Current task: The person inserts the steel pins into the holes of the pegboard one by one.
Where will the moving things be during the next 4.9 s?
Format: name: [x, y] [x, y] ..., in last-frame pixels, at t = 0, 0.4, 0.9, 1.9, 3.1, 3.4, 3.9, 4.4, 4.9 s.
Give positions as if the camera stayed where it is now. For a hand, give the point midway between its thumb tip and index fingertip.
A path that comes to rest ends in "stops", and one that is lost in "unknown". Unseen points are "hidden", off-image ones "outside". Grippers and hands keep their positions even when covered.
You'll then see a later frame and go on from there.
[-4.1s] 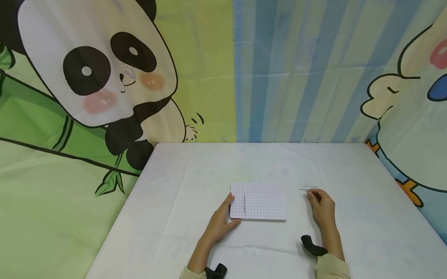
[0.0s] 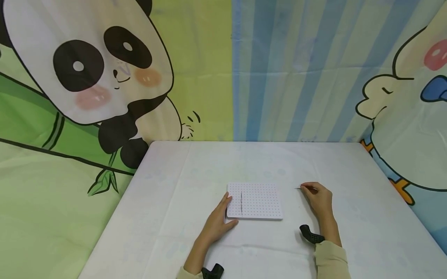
thin steel pin: [303, 188] [302, 189] [303, 191] [301, 184] [243, 190] stops
right hand: [302, 187] [301, 189] [301, 194] [299, 183] [241, 187] [241, 188] [241, 188] [241, 190] [261, 184]

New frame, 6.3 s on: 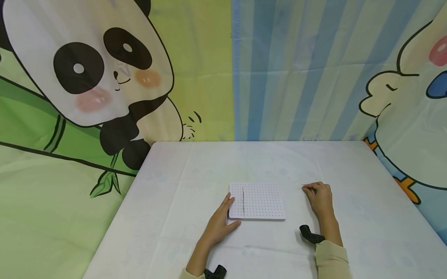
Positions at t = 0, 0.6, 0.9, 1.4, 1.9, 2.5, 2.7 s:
thin steel pin: [306, 188] [303, 182] [277, 178] [244, 188] stops
right hand: [304, 189] [300, 183] [275, 176] [243, 184] [242, 187] [246, 189] [259, 185]

